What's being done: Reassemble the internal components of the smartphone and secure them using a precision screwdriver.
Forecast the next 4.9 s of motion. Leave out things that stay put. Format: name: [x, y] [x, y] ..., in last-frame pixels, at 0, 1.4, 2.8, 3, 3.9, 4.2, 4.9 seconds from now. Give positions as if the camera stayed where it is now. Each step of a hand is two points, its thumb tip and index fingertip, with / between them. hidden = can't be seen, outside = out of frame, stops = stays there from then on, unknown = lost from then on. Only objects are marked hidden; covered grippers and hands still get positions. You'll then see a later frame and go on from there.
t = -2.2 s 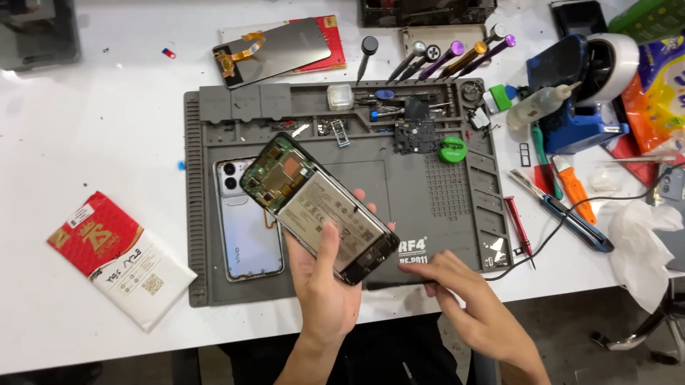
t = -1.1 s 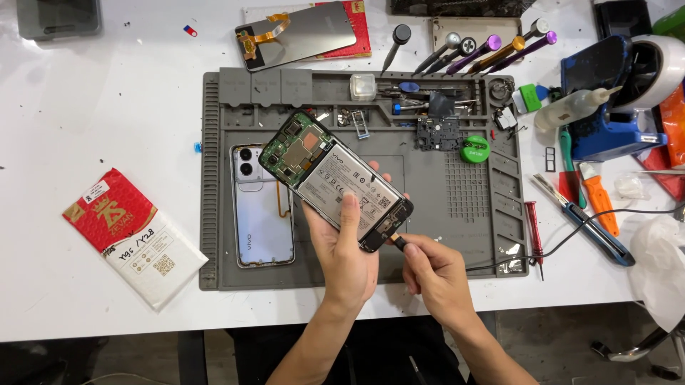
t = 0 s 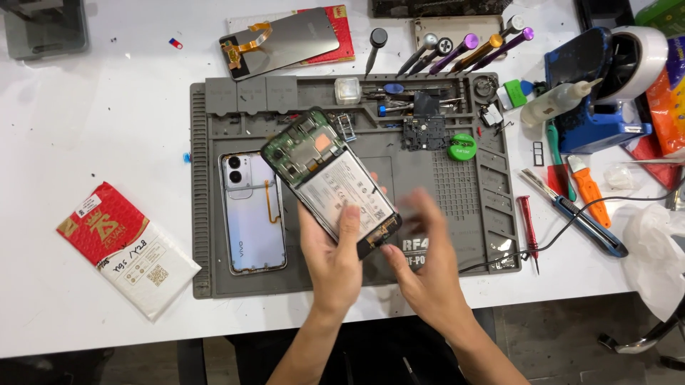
opened smartphone with exposed battery: [331, 183] [398, 190] [369, 221] [372, 221] [370, 217] [370, 217] [360, 213]
black charging cable: [563, 229] [571, 227] [584, 262] [584, 262] [578, 243] [542, 231] [542, 231]
red and white screen package: [128, 250] [77, 282] [363, 218] [365, 217] [373, 222] [372, 221] [360, 217]
left hand: [353, 207]/[331, 171] [73, 286]/[1, 300] [362, 253]/[359, 223] [326, 263]/[329, 247] [343, 250]/[347, 187] [345, 252]/[347, 185] [348, 246]/[342, 196]
right hand: [385, 245]/[417, 192] [446, 192]/[389, 182] [388, 262]/[374, 215] [392, 260]/[376, 204] [437, 240]/[437, 208] [418, 260]/[435, 182] [390, 222]/[380, 189]

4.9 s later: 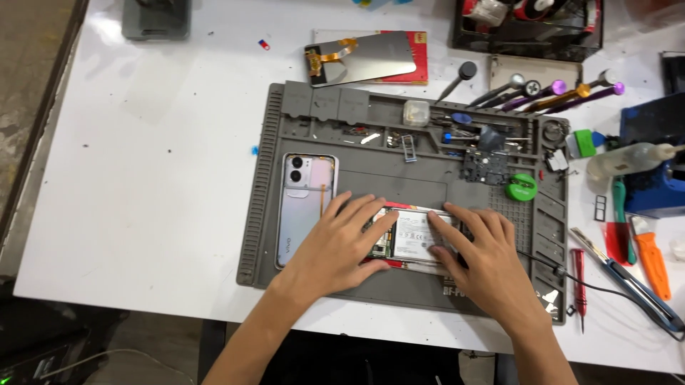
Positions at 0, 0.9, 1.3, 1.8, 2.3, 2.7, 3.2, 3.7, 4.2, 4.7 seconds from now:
red and white screen package: [407, 240] [420, 242] stops
silver phone frame with orange flex cable: [306, 211] [296, 205] [324, 242] [426, 248] [423, 279] [420, 296] [416, 302] [412, 305] [403, 310] [401, 308]
left hand: [390, 266]/[395, 216] [320, 212]/[285, 192] [336, 272]/[330, 248] [420, 296]/[417, 235] [363, 276]/[376, 268] [369, 296]/[376, 290] [368, 296]/[370, 294] [338, 294]/[365, 299] [370, 335]/[367, 308] [365, 270]/[361, 241]
right hand: [435, 250]/[432, 216] [453, 245]/[451, 230] [413, 340]/[416, 238] [413, 303]/[486, 231] [464, 282]/[442, 276] [455, 297]/[452, 281] [400, 287]/[401, 276] [414, 308]/[404, 287] [490, 225]/[500, 193] [491, 176]/[509, 134]

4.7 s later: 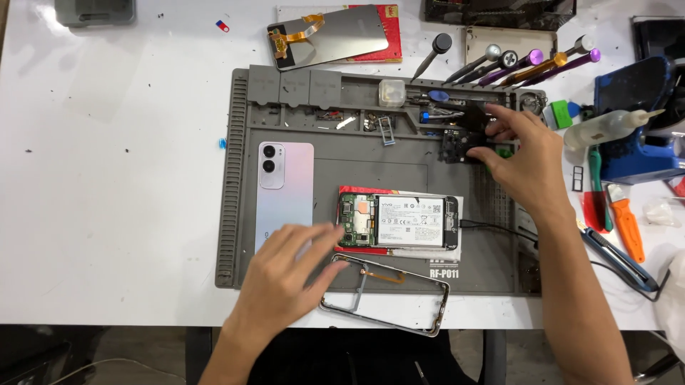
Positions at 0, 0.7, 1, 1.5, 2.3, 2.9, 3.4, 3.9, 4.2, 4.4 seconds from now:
black motherboard cover: [466, 141] [457, 159] [406, 187] [371, 217] [362, 219] [361, 222] [356, 222] [359, 225] [360, 224] [363, 220]
left hand: [347, 261]/[340, 232] [379, 182]/[387, 148] [392, 226]/[383, 170] [368, 251]/[382, 191] [350, 250]/[359, 193] [353, 250]/[361, 199] [352, 245]/[363, 206] [367, 245]/[370, 198] [371, 258]/[368, 197] [365, 219]/[362, 183]
right hand: [469, 153]/[485, 109] [477, 147]/[474, 141] [440, 177]/[439, 173] [395, 222]/[381, 190] [374, 215]/[371, 201] [370, 219]/[362, 199] [374, 220]/[369, 220] [374, 219]/[374, 215] [380, 217]/[377, 210] [414, 145]/[425, 112]

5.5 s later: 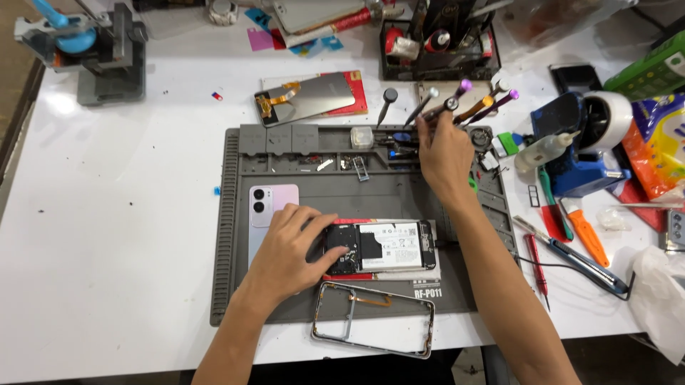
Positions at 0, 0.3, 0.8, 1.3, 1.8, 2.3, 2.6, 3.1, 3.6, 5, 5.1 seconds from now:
silver precision screwdriver with black cap: [441, 110] [450, 106] [501, 181] [417, 242] [444, 236] [444, 233] [446, 230] [434, 232] [534, 256] [383, 157] [386, 158]
round green magnetizer: [472, 185] [472, 185] [472, 185] [472, 185] [472, 185] [472, 185] [472, 185] [472, 185] [472, 185] [350, 195] [352, 196]
left hand: [343, 249]/[335, 220] [334, 235]/[329, 216] [357, 246]/[351, 232] [349, 244]/[350, 225] [343, 262]/[345, 236] [350, 264]/[347, 236] [350, 262]/[349, 237] [344, 258]/[343, 240] [364, 254]/[358, 228] [341, 188]/[341, 183] [343, 193]/[342, 185]
right hand: [420, 120]/[431, 124] [425, 114]/[438, 117] [479, 188]/[558, 147] [401, 261]/[441, 225] [431, 249]/[477, 216] [428, 245]/[474, 214] [432, 243]/[474, 211] [423, 247]/[461, 208] [518, 254]/[595, 255] [384, 169]/[400, 127] [384, 173]/[403, 131]

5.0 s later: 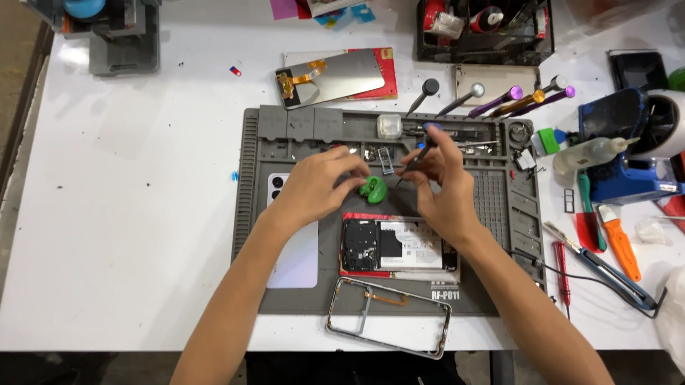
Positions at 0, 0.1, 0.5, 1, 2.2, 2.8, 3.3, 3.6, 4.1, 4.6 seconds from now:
silver precision screwdriver with black cap: [416, 159] [419, 160] [421, 160] [462, 176] [458, 202] [383, 217] [378, 224] [377, 226] [372, 236] [362, 242]
left hand: [365, 183]/[365, 177] [366, 188]/[366, 180] [376, 187]/[375, 184] [380, 180]/[381, 189] [393, 190]/[399, 199] [335, 191]/[341, 194] [335, 208]/[343, 200] [339, 216]/[344, 205] [339, 214]/[342, 208] [347, 217]/[343, 210]
right hand: [413, 166]/[437, 125] [412, 170]/[439, 129] [413, 169]/[446, 127] [444, 174]/[515, 160] [448, 194]/[514, 204] [386, 219]/[402, 197] [373, 228]/[394, 196] [372, 230]/[392, 199] [369, 236]/[380, 216] [353, 252]/[362, 241]

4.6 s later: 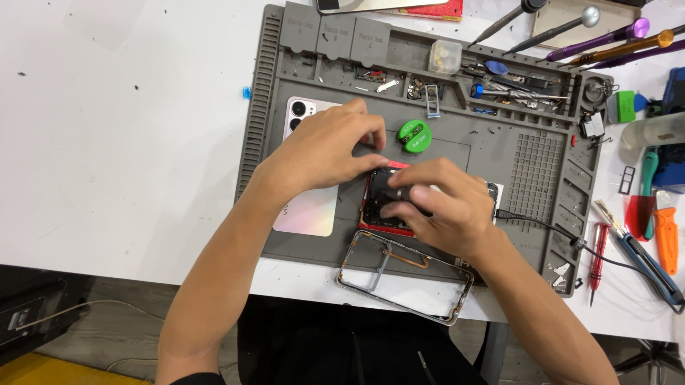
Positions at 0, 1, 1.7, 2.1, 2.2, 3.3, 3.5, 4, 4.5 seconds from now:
silver precision screwdriver with black cap: [405, 194] [399, 189] [393, 181] [502, 114] [498, 113] [498, 112] [496, 113] [502, 128] [507, 131]
left hand: [379, 162]/[375, 153] [384, 189]/[382, 163] [372, 161]/[383, 167] [404, 212]/[404, 166] [403, 214]/[403, 165] [392, 197]/[403, 170] [396, 200]/[396, 168] [391, 190]/[389, 164] [387, 206]/[391, 168]
right hand: [388, 204]/[411, 193] [395, 194]/[404, 193] [388, 192]/[410, 157] [474, 110]/[562, 73] [474, 111]/[557, 73] [470, 111]/[556, 73] [469, 113]/[557, 75] [469, 128]/[572, 102] [480, 128]/[572, 107]

